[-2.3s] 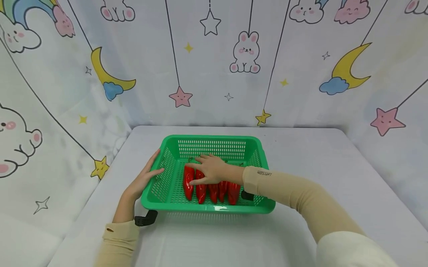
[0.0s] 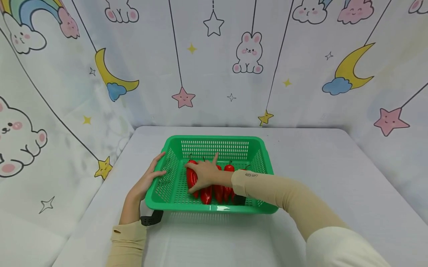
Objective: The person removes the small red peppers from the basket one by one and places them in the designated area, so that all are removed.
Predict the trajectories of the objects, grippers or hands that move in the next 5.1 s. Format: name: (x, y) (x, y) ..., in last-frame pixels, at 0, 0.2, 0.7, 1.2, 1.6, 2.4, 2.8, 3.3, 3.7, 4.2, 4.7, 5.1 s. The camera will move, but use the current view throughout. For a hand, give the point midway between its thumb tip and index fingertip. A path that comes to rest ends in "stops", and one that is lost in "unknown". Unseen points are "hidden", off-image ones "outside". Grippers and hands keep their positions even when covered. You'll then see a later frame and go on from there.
small red pepper: (192, 178) (192, 176) (195, 172) (201, 167) (207, 164) (223, 158) (237, 155) (257, 153) (272, 153) (282, 159) (289, 167) (286, 177)
right hand: (187, 178) (188, 176) (189, 173) (194, 169) (202, 168) (218, 162) (230, 158) (251, 154) (266, 153) (277, 159) (283, 166) (282, 177)

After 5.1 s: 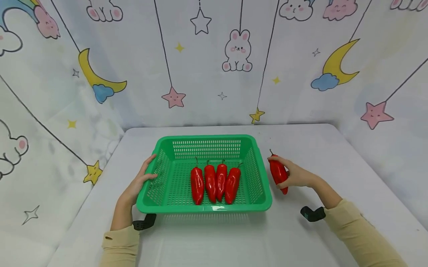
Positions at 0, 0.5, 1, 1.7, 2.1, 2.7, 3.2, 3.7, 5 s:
right hand: (275, 173) (276, 176) (273, 177) (276, 176) (281, 168) (275, 151) (261, 144) (242, 141) (199, 145)

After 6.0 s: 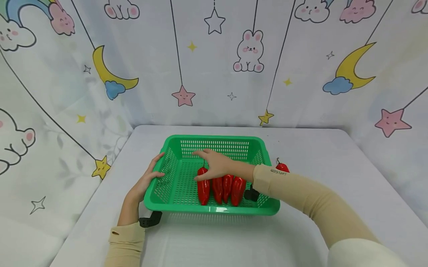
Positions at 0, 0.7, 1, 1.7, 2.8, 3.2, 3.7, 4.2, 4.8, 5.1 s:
small red pepper: (203, 186) (203, 186) (202, 184) (204, 184) (210, 170) (220, 164) (238, 159) (256, 158) (276, 157) (288, 161)
right hand: (194, 167) (193, 178) (194, 184) (195, 184) (201, 170) (211, 161) (229, 156) (248, 155) (269, 154) (282, 157)

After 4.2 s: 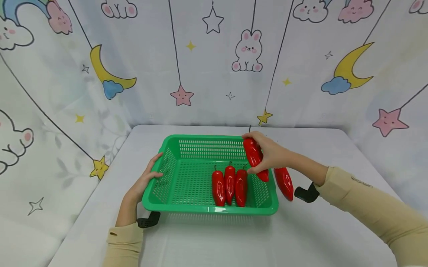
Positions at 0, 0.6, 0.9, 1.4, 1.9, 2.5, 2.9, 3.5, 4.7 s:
small red pepper: (255, 158) (275, 156) (288, 159) (300, 170) (304, 181) (301, 184) (298, 183) (297, 187) (301, 188)
right hand: (247, 155) (267, 154) (280, 157) (294, 166) (296, 175) (291, 181) (288, 181) (288, 179) (292, 171)

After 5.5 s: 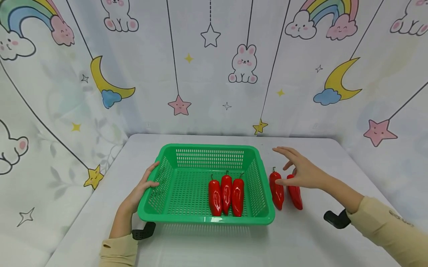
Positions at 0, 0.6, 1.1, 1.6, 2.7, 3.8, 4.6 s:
right hand: (277, 166) (261, 161) (244, 163) (227, 165) (204, 175) (204, 192) (204, 197)

